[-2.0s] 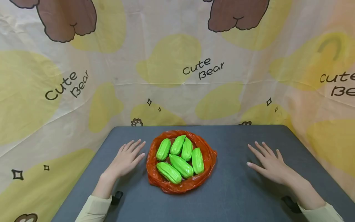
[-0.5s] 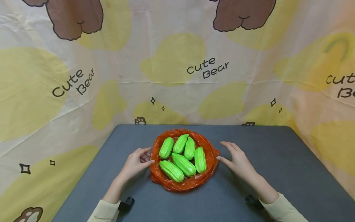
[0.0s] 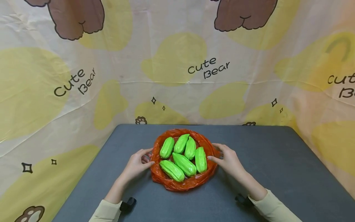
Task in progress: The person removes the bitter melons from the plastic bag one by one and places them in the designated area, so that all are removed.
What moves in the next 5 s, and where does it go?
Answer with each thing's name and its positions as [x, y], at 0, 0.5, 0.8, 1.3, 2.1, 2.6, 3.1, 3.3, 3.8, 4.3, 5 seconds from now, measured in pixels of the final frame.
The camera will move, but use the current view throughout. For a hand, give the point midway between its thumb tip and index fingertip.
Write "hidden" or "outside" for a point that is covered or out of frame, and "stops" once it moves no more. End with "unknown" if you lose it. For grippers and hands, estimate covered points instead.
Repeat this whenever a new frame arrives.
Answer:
green bitter melon: [201, 160] [201, 160] [201, 160] [201, 160] [201, 161] [201, 160] [201, 160] [202, 159] [203, 156] [206, 153] [212, 149]
right hand: [208, 151] [202, 153] [201, 154] [200, 156] [199, 157] [199, 158] [200, 157] [200, 156] [201, 153] [204, 150] [210, 145]

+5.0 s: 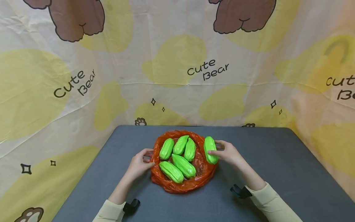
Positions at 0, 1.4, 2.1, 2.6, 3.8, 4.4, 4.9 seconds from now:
green bitter melon: [211, 150] [227, 146] [234, 148] stops
right hand: [209, 147] [226, 142] [233, 144] [236, 146] stops

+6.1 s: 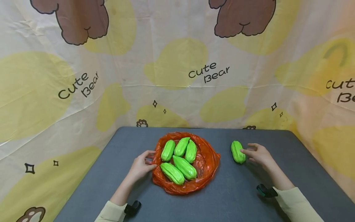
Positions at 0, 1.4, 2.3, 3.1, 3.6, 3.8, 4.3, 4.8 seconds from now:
right hand: [243, 147] [215, 144] [198, 151] [189, 160] [188, 163] [187, 167] [186, 168] [186, 169]

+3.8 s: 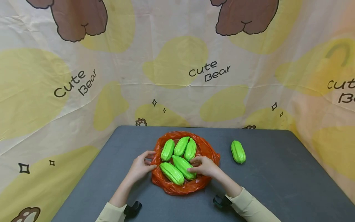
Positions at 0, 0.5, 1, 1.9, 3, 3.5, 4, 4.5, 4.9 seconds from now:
pointed green bitter melon: [184, 167] [184, 167] [185, 167] [189, 161] [203, 150] [212, 147] [221, 146] [230, 145] [235, 144]
right hand: [187, 167] [185, 169] [186, 170] [190, 161] [204, 152] [214, 149] [222, 148] [232, 147] [237, 146]

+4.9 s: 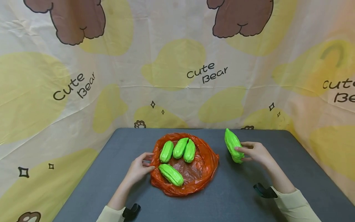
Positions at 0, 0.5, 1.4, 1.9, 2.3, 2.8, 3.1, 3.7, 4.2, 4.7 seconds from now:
pointed green bitter melon: [234, 144] [241, 145] [253, 147] [254, 150] [253, 152] stops
right hand: [236, 147] [243, 147] [256, 150] [256, 152] [255, 154] stops

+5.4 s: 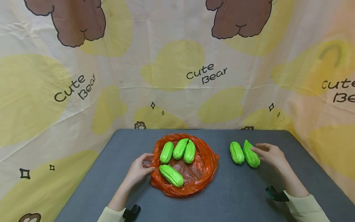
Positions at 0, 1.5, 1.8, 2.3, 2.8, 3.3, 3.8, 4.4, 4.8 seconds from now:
right hand: [252, 147] [207, 149] [199, 152] [189, 158] [180, 164] [174, 170] [171, 174] [170, 175] [174, 173]

